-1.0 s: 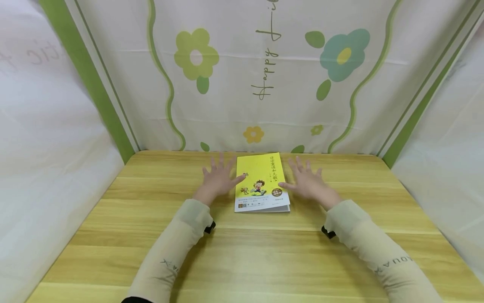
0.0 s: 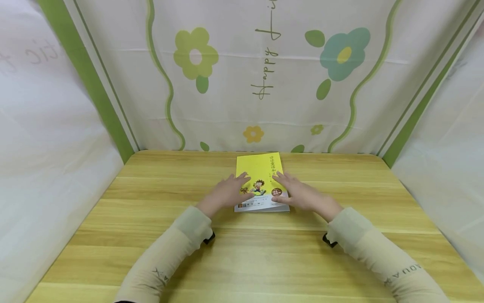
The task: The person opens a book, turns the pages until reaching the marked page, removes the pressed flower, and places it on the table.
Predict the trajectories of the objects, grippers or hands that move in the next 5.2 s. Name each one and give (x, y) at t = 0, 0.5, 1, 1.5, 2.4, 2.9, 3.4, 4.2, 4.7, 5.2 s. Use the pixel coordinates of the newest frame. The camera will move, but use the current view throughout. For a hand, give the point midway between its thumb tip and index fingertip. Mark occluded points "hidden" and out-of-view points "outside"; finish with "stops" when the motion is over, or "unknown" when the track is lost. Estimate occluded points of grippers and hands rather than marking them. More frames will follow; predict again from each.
yellow illustrated paperback book: (261, 181) (261, 181) (261, 182) (260, 182) (260, 182) (260, 182) (260, 183) (258, 183) (252, 182) (244, 181)
left hand: (253, 188) (257, 203) (257, 205) (260, 207) (262, 196) (263, 191) (259, 184) (250, 170) (242, 175) (234, 178)
right hand: (273, 188) (274, 204) (275, 205) (275, 201) (277, 189) (277, 196) (275, 205) stops

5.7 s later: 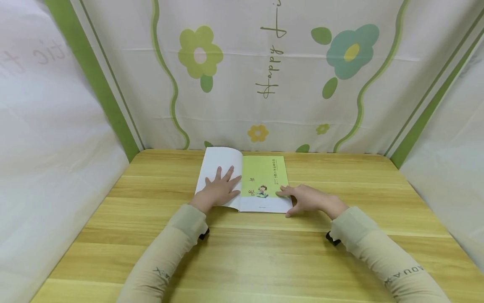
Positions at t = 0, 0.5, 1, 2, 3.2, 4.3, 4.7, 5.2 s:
left hand: (240, 184) (239, 186) (239, 186) (239, 186) (230, 168) (237, 172) (235, 174) (239, 176)
right hand: (282, 207) (282, 206) (286, 202) (278, 173) (242, 194) (233, 206) (245, 200) (271, 210)

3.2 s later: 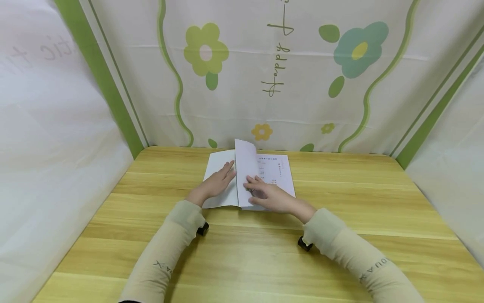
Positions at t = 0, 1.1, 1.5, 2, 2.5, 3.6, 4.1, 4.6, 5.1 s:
left hand: (234, 166) (241, 171) (239, 172) (243, 174) (237, 177) unknown
right hand: (246, 193) (237, 204) (249, 198) (275, 209) (285, 207) (287, 193) (278, 173) (256, 178) (243, 194)

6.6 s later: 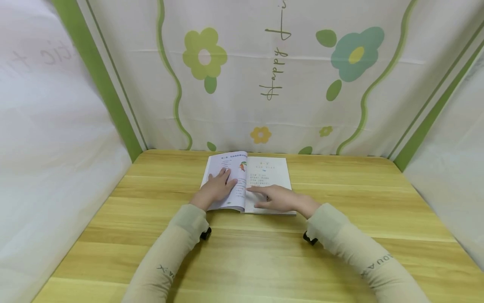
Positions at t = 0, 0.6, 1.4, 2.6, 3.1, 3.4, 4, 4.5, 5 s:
right hand: (251, 199) (270, 207) (284, 208) (281, 180) (279, 165) (265, 168) (245, 188) (241, 195) (238, 197)

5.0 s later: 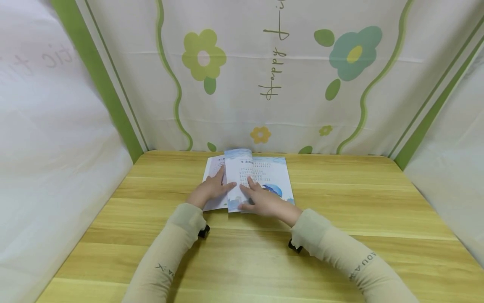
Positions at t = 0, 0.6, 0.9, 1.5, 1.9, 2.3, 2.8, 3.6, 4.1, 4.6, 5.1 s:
right hand: (238, 197) (234, 198) (241, 193) (270, 208) (277, 206) (280, 207) (281, 207) (286, 205) (290, 203) (286, 188) (280, 168)

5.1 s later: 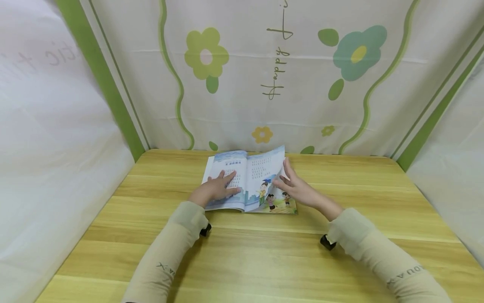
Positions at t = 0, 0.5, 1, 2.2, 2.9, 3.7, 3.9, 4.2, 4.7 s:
right hand: (282, 168) (263, 169) (247, 184) (237, 204) (253, 206) (278, 207) (280, 207) (287, 205) (288, 195)

